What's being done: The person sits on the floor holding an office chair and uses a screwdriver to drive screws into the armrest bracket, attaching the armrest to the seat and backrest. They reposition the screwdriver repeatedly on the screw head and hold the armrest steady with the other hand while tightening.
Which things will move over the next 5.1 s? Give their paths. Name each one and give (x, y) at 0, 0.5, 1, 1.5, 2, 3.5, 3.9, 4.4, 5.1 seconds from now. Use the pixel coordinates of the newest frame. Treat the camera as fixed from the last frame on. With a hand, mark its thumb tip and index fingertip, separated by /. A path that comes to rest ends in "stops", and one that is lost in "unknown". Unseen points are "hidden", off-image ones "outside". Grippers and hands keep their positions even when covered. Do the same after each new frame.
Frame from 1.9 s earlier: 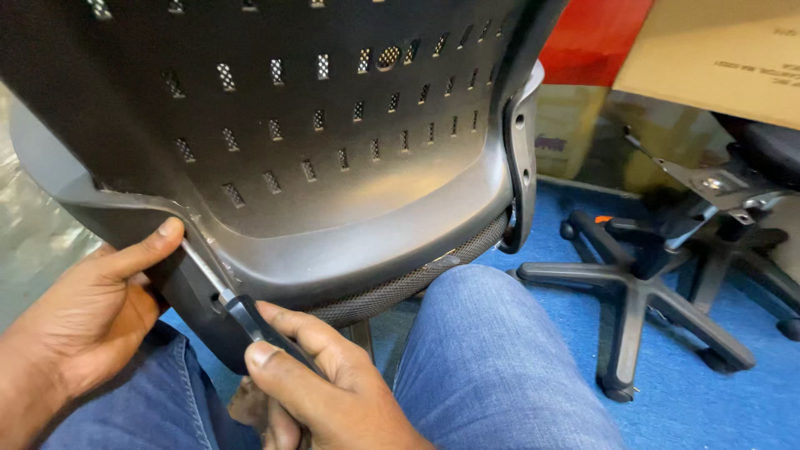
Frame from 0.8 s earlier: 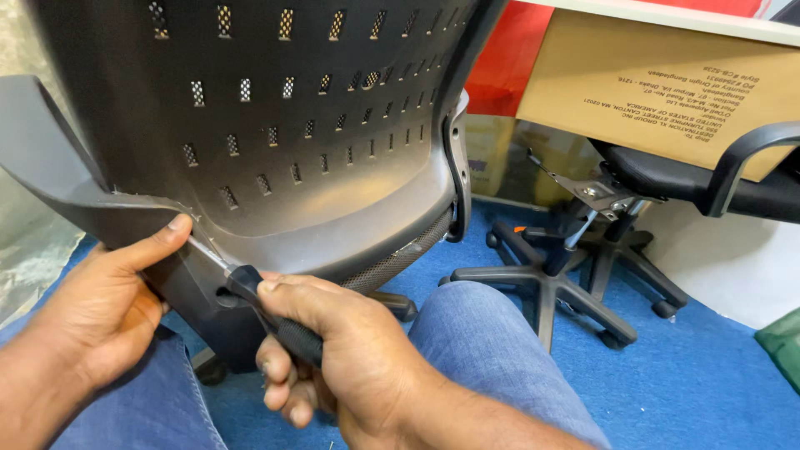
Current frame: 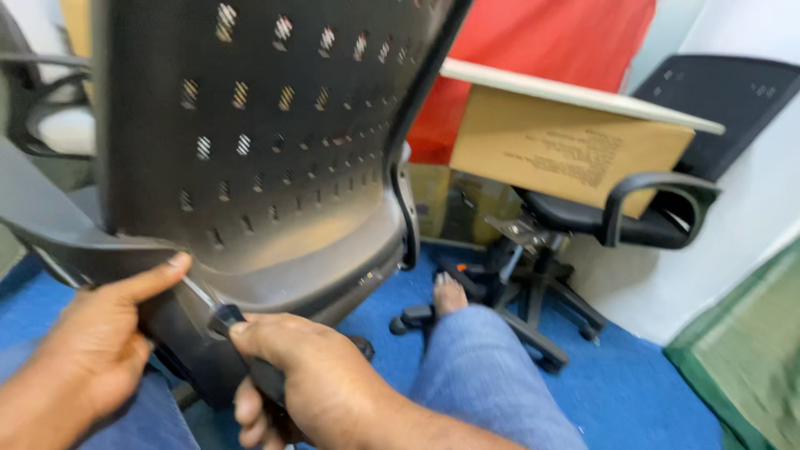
black-handled screwdriver: (231, 323) (215, 334) (217, 342) (230, 337) (219, 344) (254, 337) (241, 342) (195, 359) (187, 303)
black office chair with perforated backrest: (269, 200) (270, 202) (266, 198) (269, 202) (255, 214) (264, 225) (242, 223) (215, 216) (159, 163)
left hand: (178, 264)/(179, 258) (177, 261)/(169, 254) (176, 258)/(183, 254) (168, 249)/(171, 242) (147, 260)/(142, 244) (138, 285)/(146, 271) (103, 294)/(111, 281) (91, 295)/(86, 281) (23, 236)/(12, 229)
right hand: (247, 325)/(227, 350) (209, 352)/(209, 338) (221, 352)/(228, 336) (249, 353)/(232, 340) (235, 348)/(210, 336) (264, 362)/(246, 320) (254, 368)/(234, 322) (208, 390)/(187, 354) (200, 281)/(178, 304)

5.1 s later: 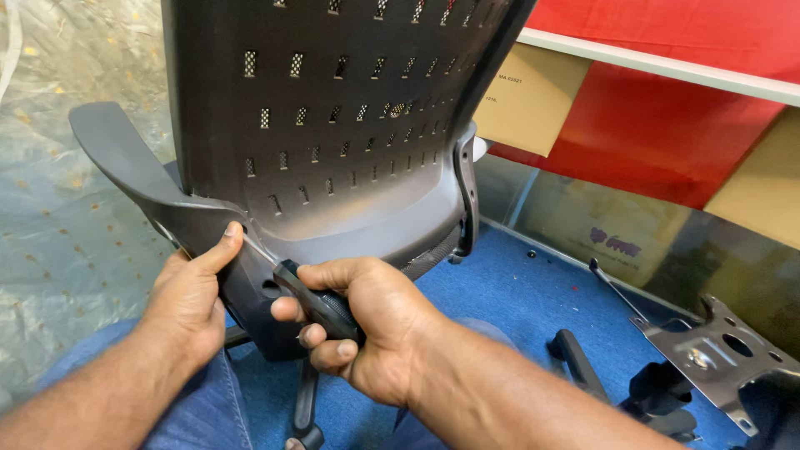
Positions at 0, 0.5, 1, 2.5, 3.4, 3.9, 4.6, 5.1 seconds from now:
black-handled screwdriver: (300, 288) (321, 309) (302, 310) (304, 327) (292, 321) (314, 324) stops
black office chair with perforated backrest: (319, 181) (340, 207) (321, 186) (338, 225) (322, 220) (318, 215) (322, 224) (322, 226)
left hand: (234, 226)/(236, 222) (253, 271)/(212, 268) (241, 273)/(234, 282) (263, 264)/(251, 250) (254, 258)/(239, 246) (252, 256)/(243, 250) (257, 263)/(247, 254) (257, 262)/(242, 251)
right hand: (310, 272)/(295, 287) (346, 282)/(311, 308) (319, 281)/(333, 348) (308, 338)/(307, 329) (320, 308)/(298, 340) (376, 302)/(301, 336) (343, 314)/(327, 319) (380, 293)/(336, 316)

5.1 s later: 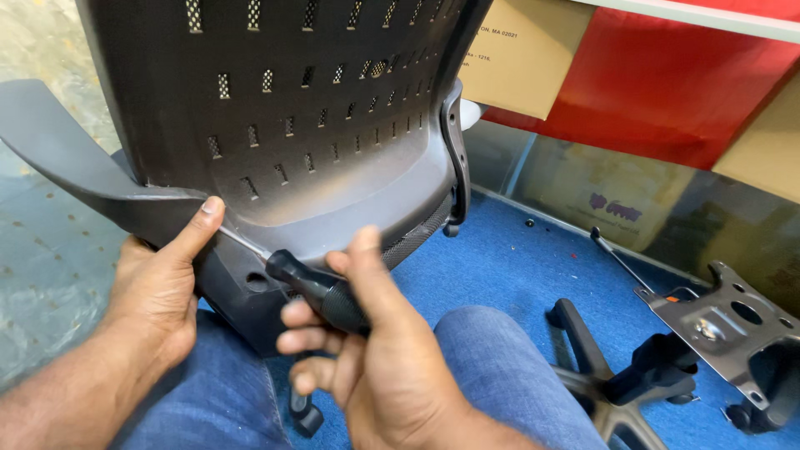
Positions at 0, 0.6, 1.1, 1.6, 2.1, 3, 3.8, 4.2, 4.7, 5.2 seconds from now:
black-handled screwdriver: (300, 278) (280, 277) (298, 278) (274, 287) (283, 285) (282, 275) (284, 276) (290, 278) (283, 281) (299, 251)
black office chair with perforated backrest: (294, 162) (295, 156) (299, 152) (286, 147) (284, 152) (299, 147) (289, 145) (298, 149) stops
left hand: (215, 207)/(197, 194) (217, 206)/(201, 195) (219, 201)/(209, 196) (222, 195)/(230, 214) (226, 197)/(213, 204) (210, 176)/(206, 193) (209, 181)/(210, 198) (221, 193)/(222, 207) (215, 191)/(214, 197) (215, 192)/(211, 199)
right hand: (373, 236)/(320, 266) (302, 284)/(288, 314) (340, 236)/(335, 322) (295, 267)/(317, 352) (309, 258)/(304, 304) (322, 265)/(272, 286) (326, 260)/(275, 294) (331, 263)/(280, 292) (311, 265)/(278, 309) (345, 219)/(316, 265)

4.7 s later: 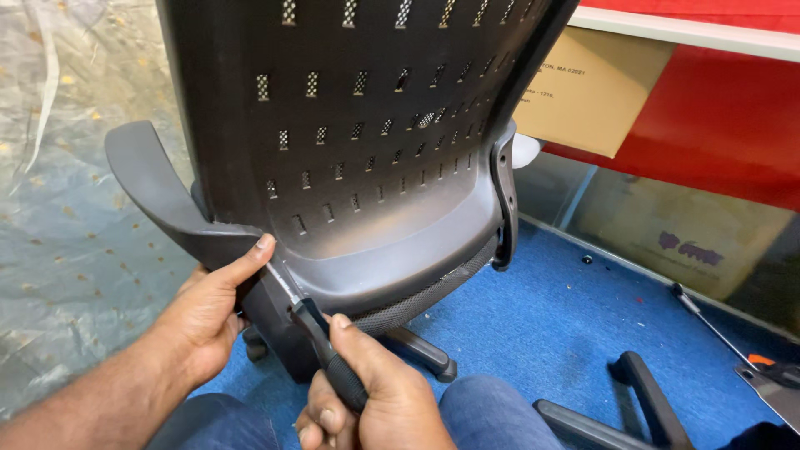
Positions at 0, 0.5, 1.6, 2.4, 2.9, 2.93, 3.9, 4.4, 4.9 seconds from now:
black-handled screwdriver: (319, 334) (335, 306) (312, 318) (313, 313) (306, 312) (307, 312) (309, 320) (312, 329) (311, 331)
right hand: (346, 319)/(313, 361) (380, 280)/(352, 317) (362, 287)/(323, 298) (368, 279)/(335, 299) (330, 317)/(310, 326) (329, 320)/(311, 326) (323, 334)/(307, 326) (328, 326)/(307, 324) (316, 328)/(310, 323)

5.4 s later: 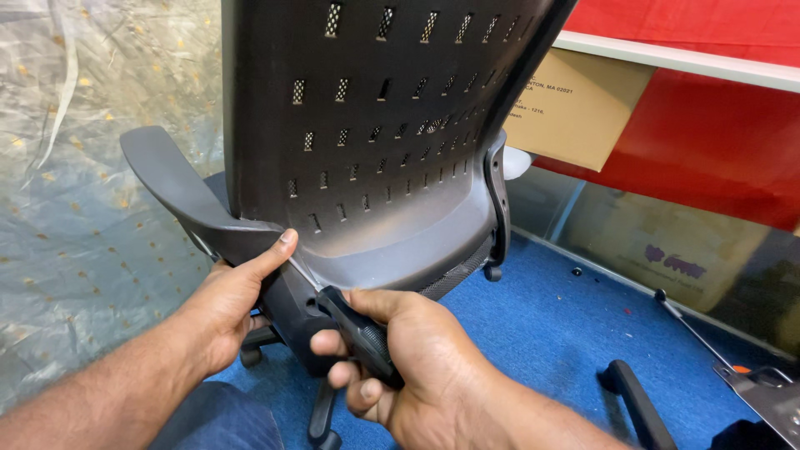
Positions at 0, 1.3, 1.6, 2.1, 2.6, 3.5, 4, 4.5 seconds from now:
black-handled screwdriver: (340, 312) (333, 309) (354, 303) (349, 291) (357, 305) (361, 296) (356, 300) (369, 307)
right hand: (363, 299)/(339, 317) (322, 326)/(326, 285) (357, 269)/(327, 272) (365, 302)/(337, 274) (394, 268)/(358, 292) (373, 270)/(341, 277) (366, 316)/(355, 284) (392, 267)/(357, 294)

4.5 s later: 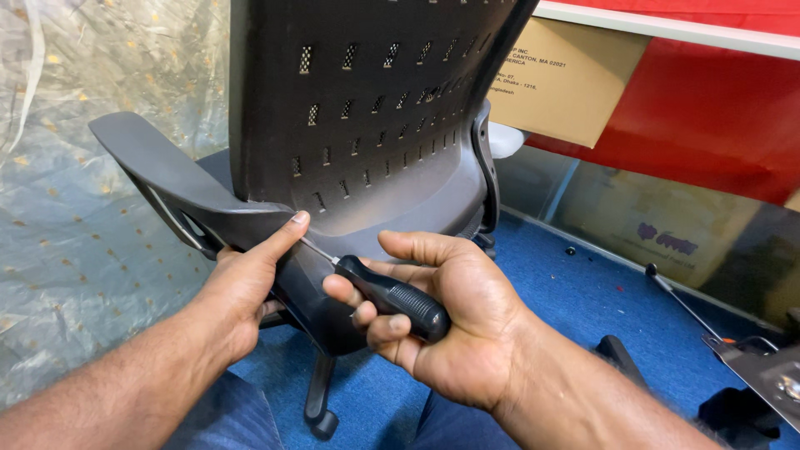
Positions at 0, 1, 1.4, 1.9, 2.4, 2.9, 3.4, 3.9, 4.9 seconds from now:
black-handled screwdriver: (372, 284) (377, 281) (356, 275) (383, 273) (368, 272) (368, 270) (373, 272) (371, 286) (368, 295)
left hand: (301, 217)/(269, 236) (298, 217)/(274, 235) (300, 212)/(258, 239) (297, 221)/(281, 234) (301, 224)/(275, 235) (300, 230)/(284, 235) (269, 215)/(291, 234) (287, 233)/(259, 226) (294, 226)/(272, 218)
right hand: (395, 242)/(359, 271) (405, 251)/(360, 278) (362, 271)/(346, 267) (423, 251)/(390, 280) (372, 293)/(371, 274) (392, 273)/(385, 294) (400, 255)/(367, 272) (378, 306)/(377, 301) (387, 280)/(367, 316)

